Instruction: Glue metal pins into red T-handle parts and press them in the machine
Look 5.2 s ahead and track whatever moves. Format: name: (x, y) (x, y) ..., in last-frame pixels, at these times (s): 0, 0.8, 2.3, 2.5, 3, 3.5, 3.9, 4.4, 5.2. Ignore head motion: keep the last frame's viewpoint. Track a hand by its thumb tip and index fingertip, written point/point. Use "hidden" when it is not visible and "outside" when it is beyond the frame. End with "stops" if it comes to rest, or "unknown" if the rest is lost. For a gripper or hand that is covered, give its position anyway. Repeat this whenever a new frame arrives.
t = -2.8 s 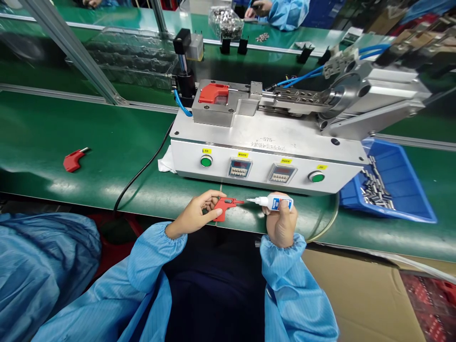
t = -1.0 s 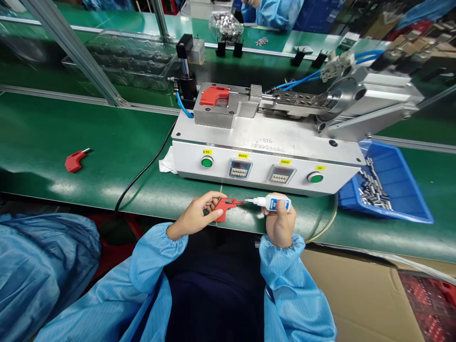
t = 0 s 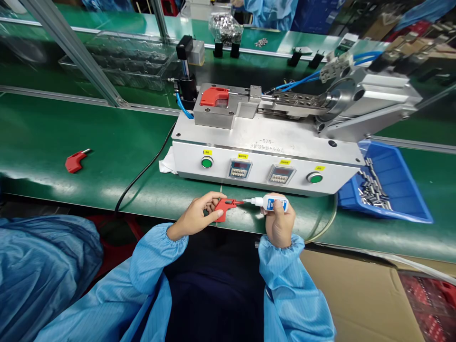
small white glue bottle: (271, 203) (276, 200) (268, 205) (267, 205) (276, 202) (269, 214) (272, 210) stops
metal pin: hidden hidden hidden hidden hidden hidden hidden (386, 177) (306, 112)
right hand: (275, 196)/(266, 198) (285, 195)/(269, 192) (263, 199)/(264, 202) (263, 199)/(264, 202) (272, 200)/(270, 198) (268, 224)/(273, 207) (366, 180)/(368, 185) (373, 176)/(387, 180) (310, 103)/(317, 111)

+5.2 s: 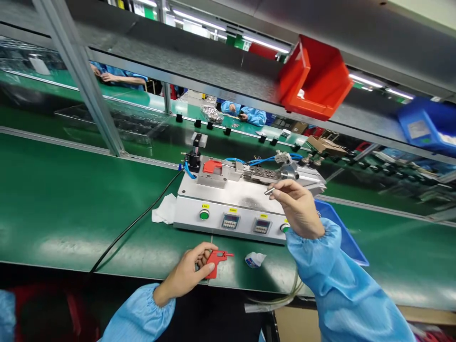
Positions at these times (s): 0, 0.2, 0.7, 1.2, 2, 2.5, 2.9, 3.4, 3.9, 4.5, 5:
metal pin: (270, 191) (246, 172) (224, 159) (228, 159) (228, 162) hidden hidden hidden hidden hidden hidden
right hand: (271, 189)/(275, 189) (244, 169)/(250, 171) (228, 159)/(226, 160) (233, 162)/(231, 162) (230, 165)/(225, 166) (219, 164)/(216, 162) stops

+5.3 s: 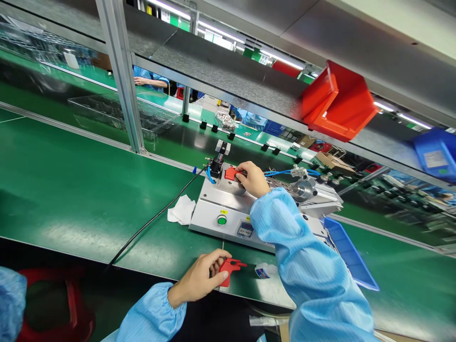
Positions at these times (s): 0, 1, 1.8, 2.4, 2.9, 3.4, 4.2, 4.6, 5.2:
red plastic handle: (228, 269) (228, 269) (228, 268) (227, 268) (228, 268) (228, 268) (234, 171) (235, 174) (235, 180)
red plastic handle: (232, 173) (232, 173) (237, 161) (247, 164) (264, 219) (259, 211) stops
left hand: (224, 273)/(231, 261) (225, 272)/(232, 260) (225, 272)/(231, 261) (225, 272)/(231, 259) (224, 272)/(230, 259) (229, 268)/(228, 257) (234, 170)/(235, 166) (234, 174)/(234, 177) (218, 222)/(217, 222)
right hand: (237, 173)/(233, 173) (239, 170)/(236, 171) (240, 160)/(240, 160) (243, 171)/(249, 173) (272, 217)/(268, 216) (267, 212)/(264, 207) (275, 220)/(269, 209) (275, 220)/(268, 209) (305, 251)/(299, 252)

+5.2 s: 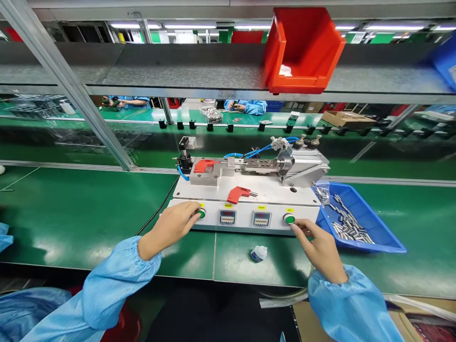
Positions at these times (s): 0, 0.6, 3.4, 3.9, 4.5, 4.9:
red plastic handle: hidden hidden outside (234, 300) (210, 252) (209, 253)
left hand: (196, 214)/(197, 214) (206, 208)/(204, 209) (194, 270)/(199, 267) (231, 304)/(233, 301) (212, 260)/(213, 243) (211, 261)/(213, 243)
right hand: (292, 222)/(291, 225) (282, 224)/(282, 235) outside (231, 321)/(224, 271) (246, 253)/(245, 249) (241, 254)/(245, 254)

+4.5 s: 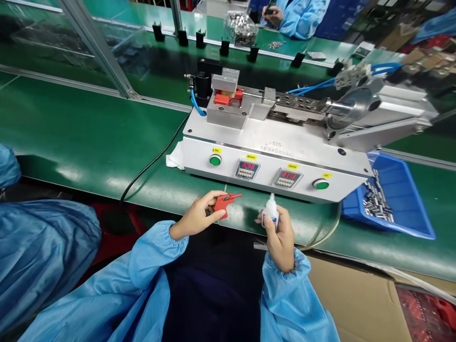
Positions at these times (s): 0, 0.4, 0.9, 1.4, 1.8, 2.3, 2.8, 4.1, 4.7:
red plastic handle: (224, 203) (223, 204) (223, 205) (223, 205) (223, 205) (224, 205) (222, 209) (223, 213) (224, 213)
right hand: (264, 212)/(263, 207) (260, 212)/(262, 213) (255, 210)/(256, 213) (255, 211)/(256, 214) (254, 212)/(256, 215) (259, 210)/(261, 210) (258, 217)/(262, 207) (361, 207)/(369, 209) (377, 195)/(374, 198)

